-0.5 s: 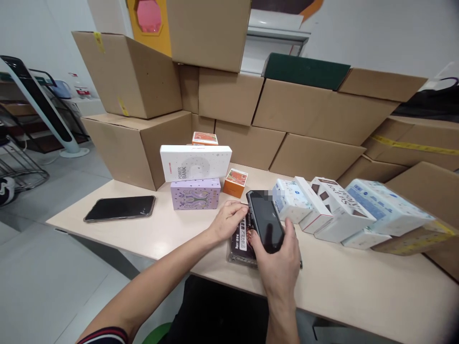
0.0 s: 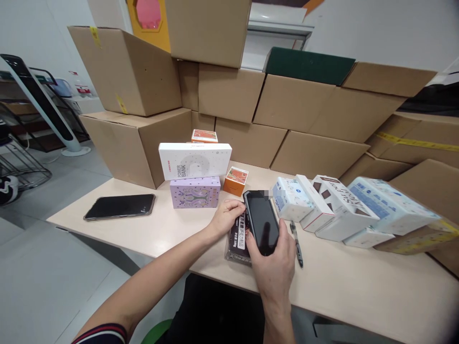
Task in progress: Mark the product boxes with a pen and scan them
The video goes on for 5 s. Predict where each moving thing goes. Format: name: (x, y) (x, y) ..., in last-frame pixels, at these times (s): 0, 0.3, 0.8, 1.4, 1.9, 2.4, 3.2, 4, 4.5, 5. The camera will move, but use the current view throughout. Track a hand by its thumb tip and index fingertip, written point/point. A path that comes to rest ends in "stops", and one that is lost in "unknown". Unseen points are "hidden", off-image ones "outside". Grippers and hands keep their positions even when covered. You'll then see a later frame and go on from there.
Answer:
black handheld scanner: (263, 222) (262, 222) (262, 222) (263, 223) (345, 267) (348, 270) (361, 283) stops
black 20% snack box: (240, 238) (240, 238) (238, 239) (240, 238) (254, 235) (254, 230) (238, 194) stops
blue and white tissue pack: (291, 198) (291, 198) (291, 198) (291, 198) (291, 198) (291, 198) (291, 198) (290, 190) (262, 228) (264, 234)
left hand: (247, 206)/(244, 215) (247, 207)/(244, 215) (248, 206)/(242, 216) (245, 207)/(246, 214) (255, 220)/(256, 222) (250, 262)/(264, 235) (235, 208)/(243, 202) (238, 221)/(245, 222) (234, 205)/(233, 218) (248, 215)/(241, 222)
right hand: (252, 232)/(281, 217) (251, 232)/(280, 217) (251, 233)/(280, 218) (253, 233)/(284, 217) (326, 266)/(375, 273) (334, 269)/(367, 277) (299, 216)/(315, 208) (305, 205)/(309, 192) (287, 227)/(281, 208) (284, 233)/(282, 219)

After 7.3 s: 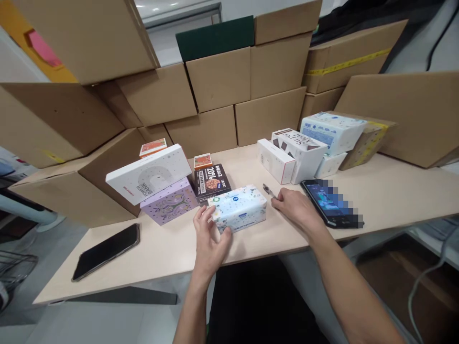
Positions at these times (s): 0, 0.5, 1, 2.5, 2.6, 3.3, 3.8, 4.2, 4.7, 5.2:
black handheld scanner: (331, 204) (331, 204) (331, 204) (331, 204) (331, 204) (331, 204) (328, 207) (323, 203) (310, 205) (243, 218)
blue and white tissue pack: (238, 209) (236, 211) (234, 212) (235, 212) (237, 211) (240, 210) (237, 211) (237, 211) (239, 211) (222, 222)
black pen: (271, 193) (238, 184) (205, 192) (206, 195) (211, 191) (253, 197) (250, 212) stops
left hand: (225, 228)/(215, 208) (228, 230)/(224, 214) (231, 229)/(228, 209) (231, 229)/(228, 211) (231, 228)/(228, 212) (233, 230)/(224, 208) (233, 232)/(223, 209) (233, 232)/(223, 209) (234, 233)/(224, 208) (230, 234)/(209, 207)
right hand: (273, 200)/(279, 203) (261, 174)/(260, 170) (223, 184)/(229, 186) (227, 180)/(232, 187) (246, 166)/(248, 173) (268, 194)/(273, 195) (316, 213)/(351, 198) (313, 211)/(338, 198) (298, 219)/(335, 199) (240, 237)/(258, 216)

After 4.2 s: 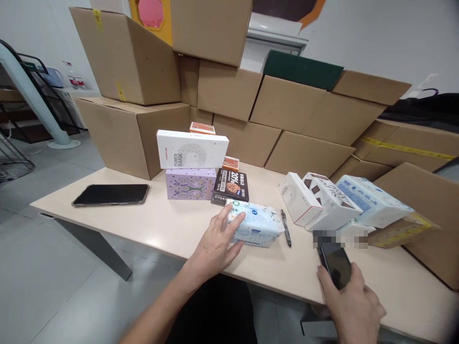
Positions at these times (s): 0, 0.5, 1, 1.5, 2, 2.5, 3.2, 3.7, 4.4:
black handheld scanner: (335, 263) (331, 258) (254, 232) (252, 233) (259, 232) (262, 233) (260, 234) (260, 235) (266, 239)
blue and white tissue pack: (255, 223) (256, 224) (237, 224) (235, 224) (240, 221) (241, 222) (239, 222) (239, 222) (244, 223)
left hand: (239, 240)/(244, 214) (240, 241)/(245, 213) (237, 240)/(235, 204) (236, 239)/(237, 204) (239, 239)/(244, 206) (238, 242)/(247, 214) stops
right hand: (323, 266)/(353, 267) (314, 264)/(361, 266) (245, 249)/(280, 239) (243, 250)/(277, 241) (248, 249)/(280, 239) (249, 249)/(282, 239) (247, 248)/(281, 240) (247, 249)/(281, 239) (253, 250)/(290, 243)

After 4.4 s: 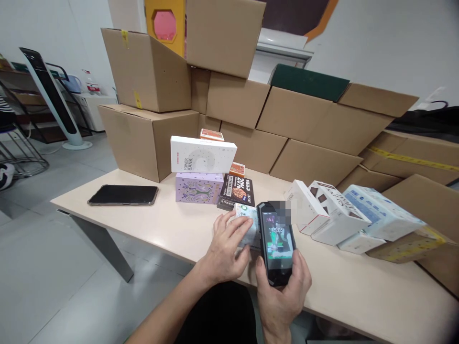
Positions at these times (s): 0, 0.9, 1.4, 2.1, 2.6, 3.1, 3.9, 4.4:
black handheld scanner: (277, 242) (320, 262) (345, 274) stops
blue and white tissue pack: (252, 227) (262, 229) (267, 241) (246, 175) stops
white power bank box: (308, 207) (308, 207) (308, 207) (308, 207) (301, 203) (331, 190) (251, 218) (250, 228)
left hand: (243, 247)/(254, 221) (242, 235)/(243, 212) (241, 238)/(241, 211) (234, 233)/(231, 211) (237, 234)/(236, 215) (228, 226)/(227, 210) (211, 213)/(216, 203) (219, 229)/(221, 213)

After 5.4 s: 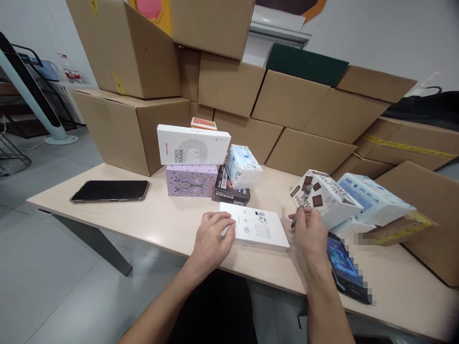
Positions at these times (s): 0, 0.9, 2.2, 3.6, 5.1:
black pen: (301, 219) (334, 218) (279, 189) (288, 224) (289, 227)
white power bank box: (253, 226) (260, 211) (244, 210) (256, 208) (256, 208)
left hand: (231, 225)/(237, 225) (227, 223)/(226, 197) (233, 223)/(231, 196) (225, 219)/(219, 193) (233, 228)/(240, 226)
right hand: (298, 208)/(296, 212) (314, 206)/(312, 201) (258, 192)/(255, 201) (284, 226)/(289, 227) (331, 269)/(373, 274)

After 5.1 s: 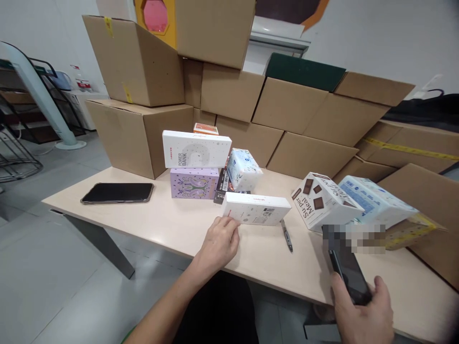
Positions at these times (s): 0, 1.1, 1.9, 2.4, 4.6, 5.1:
black handheld scanner: (347, 266) (263, 224) (267, 226) (268, 225) (337, 268) (338, 269)
white power bank box: (257, 209) (236, 203) (236, 203) (236, 203) (257, 210) (274, 216)
left hand: (234, 229)/(241, 227) (239, 198)/(256, 196) (251, 209)/(260, 204) (253, 212)/(260, 205) (231, 213)/(231, 195) (270, 253)/(270, 230)
right hand: (332, 271)/(377, 277) (248, 245)/(287, 232) (252, 245)/(289, 232) (251, 246)/(290, 234) (331, 273)/(356, 268) (263, 240)/(275, 228)

